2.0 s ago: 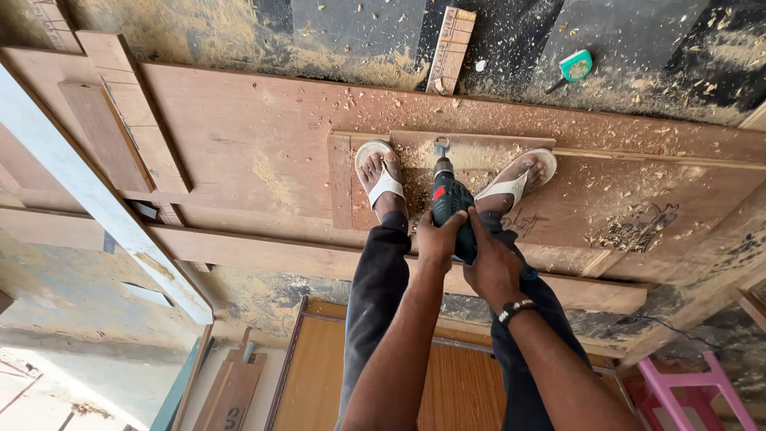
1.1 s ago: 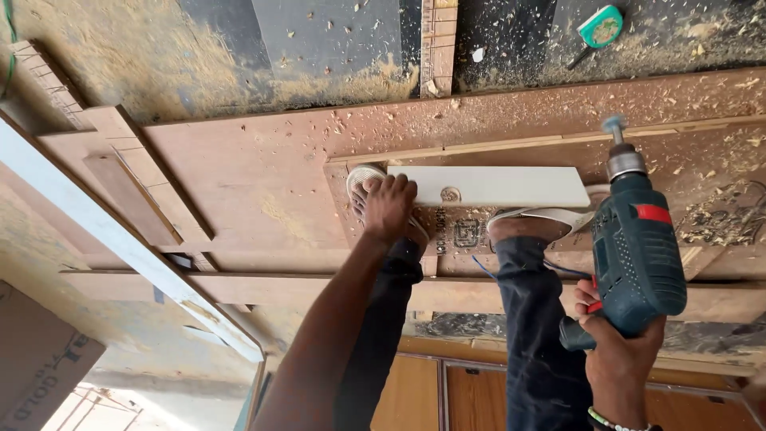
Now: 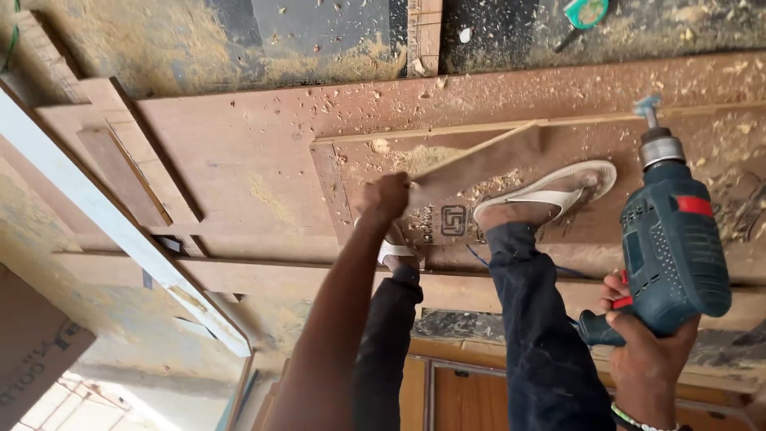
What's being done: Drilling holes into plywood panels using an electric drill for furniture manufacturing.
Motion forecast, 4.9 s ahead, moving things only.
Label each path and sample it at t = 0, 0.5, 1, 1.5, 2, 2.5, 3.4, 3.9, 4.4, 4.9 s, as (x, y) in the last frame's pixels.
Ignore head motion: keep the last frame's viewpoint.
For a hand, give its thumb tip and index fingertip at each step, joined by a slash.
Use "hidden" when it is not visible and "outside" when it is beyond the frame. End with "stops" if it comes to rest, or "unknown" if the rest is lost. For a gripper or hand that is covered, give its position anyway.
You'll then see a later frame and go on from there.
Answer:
dark teal electric drill: (673, 245) (609, 253) (550, 241) (542, 241) (537, 243) (548, 247) (618, 276) (662, 279) (560, 258) (556, 255)
short wooden template strip with a round hole: (469, 168) (435, 140) (442, 136) (447, 146) (444, 148) (440, 146) (443, 142) (433, 154) (433, 146) (430, 147)
left hand: (406, 183)/(409, 186) (381, 150)/(356, 101) (369, 156)/(375, 119) (366, 158)/(380, 122) (376, 163)/(384, 122) (431, 159)/(445, 119) (430, 157)/(445, 115) (440, 151)/(440, 126) (367, 158)/(374, 126) (367, 158)/(371, 126)
right hand: (611, 310)/(642, 281) (560, 327)/(583, 285) (517, 306)/(538, 267) (513, 305)/(524, 273) (502, 304)/(519, 268) (508, 307)/(529, 272) (592, 333)/(613, 301) (613, 364)/(625, 326) (519, 329)/(534, 284) (519, 335)/(527, 290)

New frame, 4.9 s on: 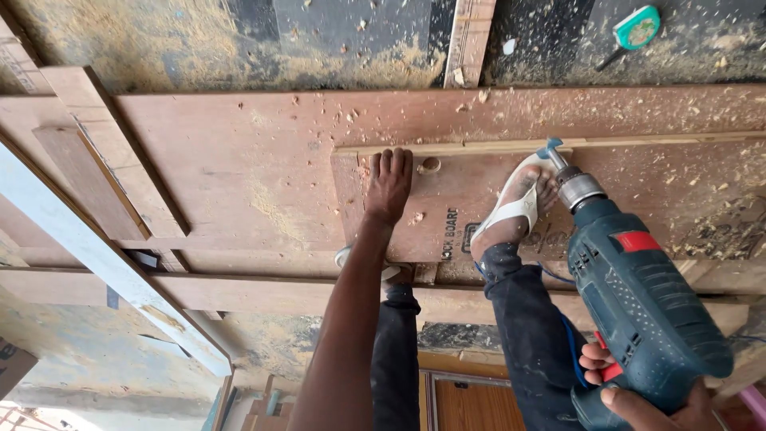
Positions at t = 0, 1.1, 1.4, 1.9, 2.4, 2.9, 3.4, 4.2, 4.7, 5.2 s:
dark teal electric drill: (640, 299) (670, 283) (653, 302) (653, 307) (463, 297) (463, 290) (452, 280) stops
short wooden template strip with a round hole: (473, 172) (473, 179) (463, 178) (467, 179) (473, 216) stops
left hand: (397, 185)/(404, 150) (445, 215)/(457, 159) (513, 181)/(512, 150) (503, 184)/(511, 147) (463, 250)/(468, 260) (464, 249)/(461, 256) (471, 262)/(448, 264) (464, 264)/(456, 277) (425, 278)/(460, 281) (474, 289)/(440, 263)
right hand: (609, 393)/(606, 337) (634, 388)/(648, 324) (620, 389)/(628, 332) (614, 402)/(625, 339) (480, 376)/(491, 303) (476, 357)/(491, 291) (474, 349)/(486, 280) (457, 339)/(478, 270) (439, 324)/(483, 266) (449, 332)/(486, 273)

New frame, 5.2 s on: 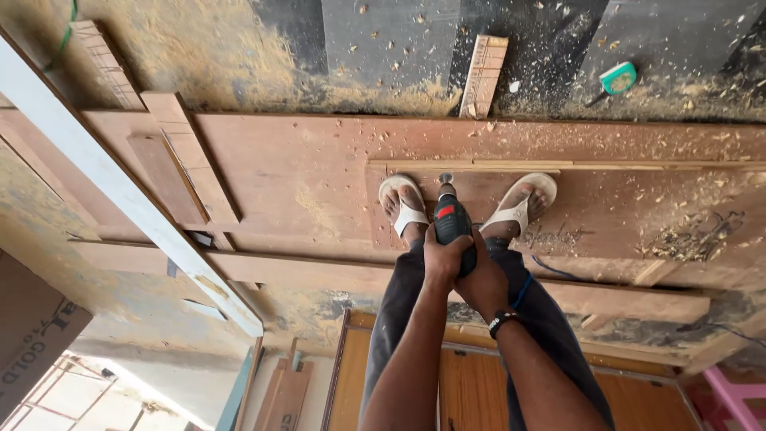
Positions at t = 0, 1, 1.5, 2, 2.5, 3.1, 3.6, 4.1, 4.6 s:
dark teal electric drill: (452, 225) (449, 224) (452, 220) (452, 221) (452, 221) (451, 222) (495, 224) (506, 213) (531, 213)
short wooden template strip with a round hole: (475, 184) (475, 184) (475, 184) (475, 184) (475, 184) (475, 184) (475, 184) (478, 160) (481, 148)
left hand: (469, 233)/(443, 216) (453, 223)/(456, 219) (466, 219)/(451, 219) (463, 218)/(451, 217) (463, 219)/(450, 220) (464, 220)/(447, 220) (429, 188)/(404, 164) (432, 188)/(424, 162) (434, 159)/(424, 148)
right hand: (450, 267)/(479, 222) (473, 254)/(455, 205) (453, 268)/(473, 213) (450, 268)/(475, 215) (453, 267)/(475, 214) (449, 270)/(474, 215) (487, 275)/(510, 219) (492, 261)/(521, 213) (507, 263)/(532, 231)

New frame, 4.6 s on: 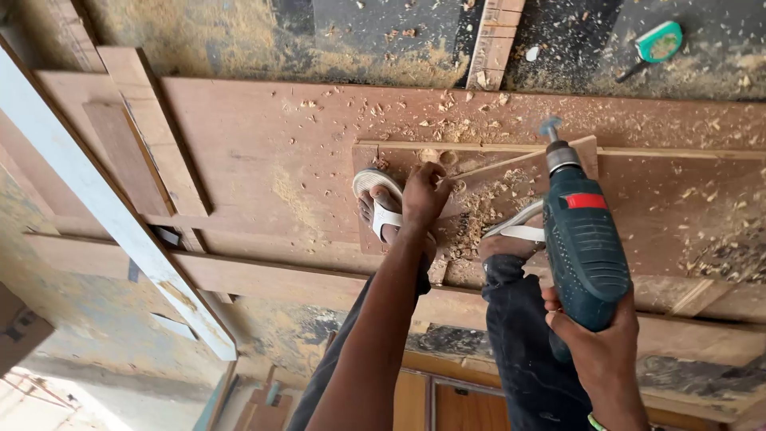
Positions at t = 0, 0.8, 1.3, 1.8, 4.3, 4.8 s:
dark teal electric drill: (583, 245) (598, 337) (585, 371) (555, 374) hidden hidden
short wooden template strip with a round hole: (509, 174) (600, 188) outside stops
long plywood panel with black printed stamp: (616, 215) (616, 215) (616, 215) (622, 183) outside outside
left hand: (454, 183)/(442, 170) (465, 201)/(465, 157) (486, 223)/(466, 203) (399, 188)/(366, 182) unknown
right hand: (551, 310)/(584, 270) (541, 376)/(587, 354) (521, 392)/(561, 378) (534, 386)/(515, 368) unknown

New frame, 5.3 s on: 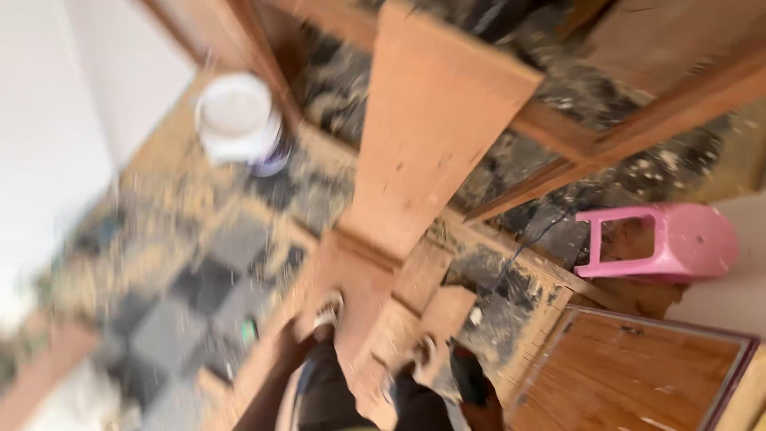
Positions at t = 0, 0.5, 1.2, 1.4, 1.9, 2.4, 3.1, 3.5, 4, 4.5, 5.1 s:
dark teal electric drill: hidden (395, 373) (307, 426) outside outside outside outside outside outside outside outside
short wooden template strip with a round hole: (247, 426) (247, 426) (247, 426) (247, 426) outside outside outside outside outside outside outside
left hand: (319, 333)/(305, 313) outside outside outside outside outside outside outside outside outside outside

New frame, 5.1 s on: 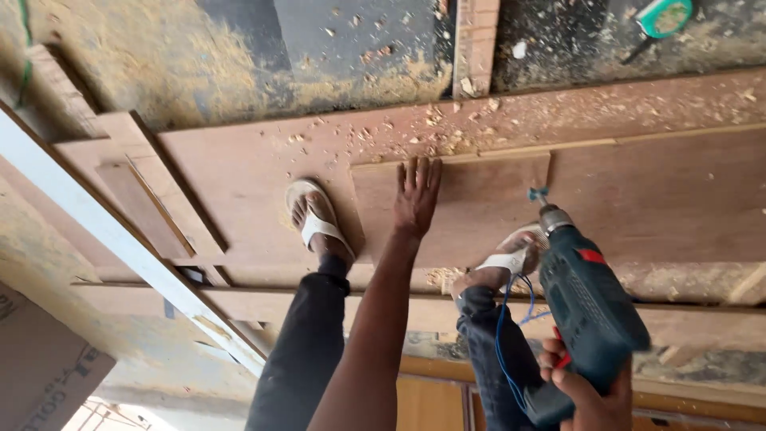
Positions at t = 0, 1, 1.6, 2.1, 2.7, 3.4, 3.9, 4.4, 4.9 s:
dark teal electric drill: (589, 305) (531, 309) (556, 307) (560, 305) (556, 306) stops
short wooden template strip with a round hole: (457, 181) (437, 172) (430, 159) (439, 154) (436, 164) (445, 168) (437, 161) (439, 167) (441, 169)
left hand: (427, 189)/(436, 156) (380, 199)/(374, 157) (452, 181)/(463, 143) (450, 178)/(460, 140) (390, 209)/(378, 152) (374, 195)/(378, 157) (431, 188)/(440, 151) (426, 193)/(438, 153) (385, 193)/(388, 155)
right hand: (552, 374)/(577, 326) (495, 373)/(534, 328) (508, 370)/(544, 330) (515, 369)/(551, 331) (518, 370)/(552, 330) (516, 370)/(549, 327) (510, 366)/(546, 323) (517, 371)/(547, 329) (516, 371)/(554, 326)

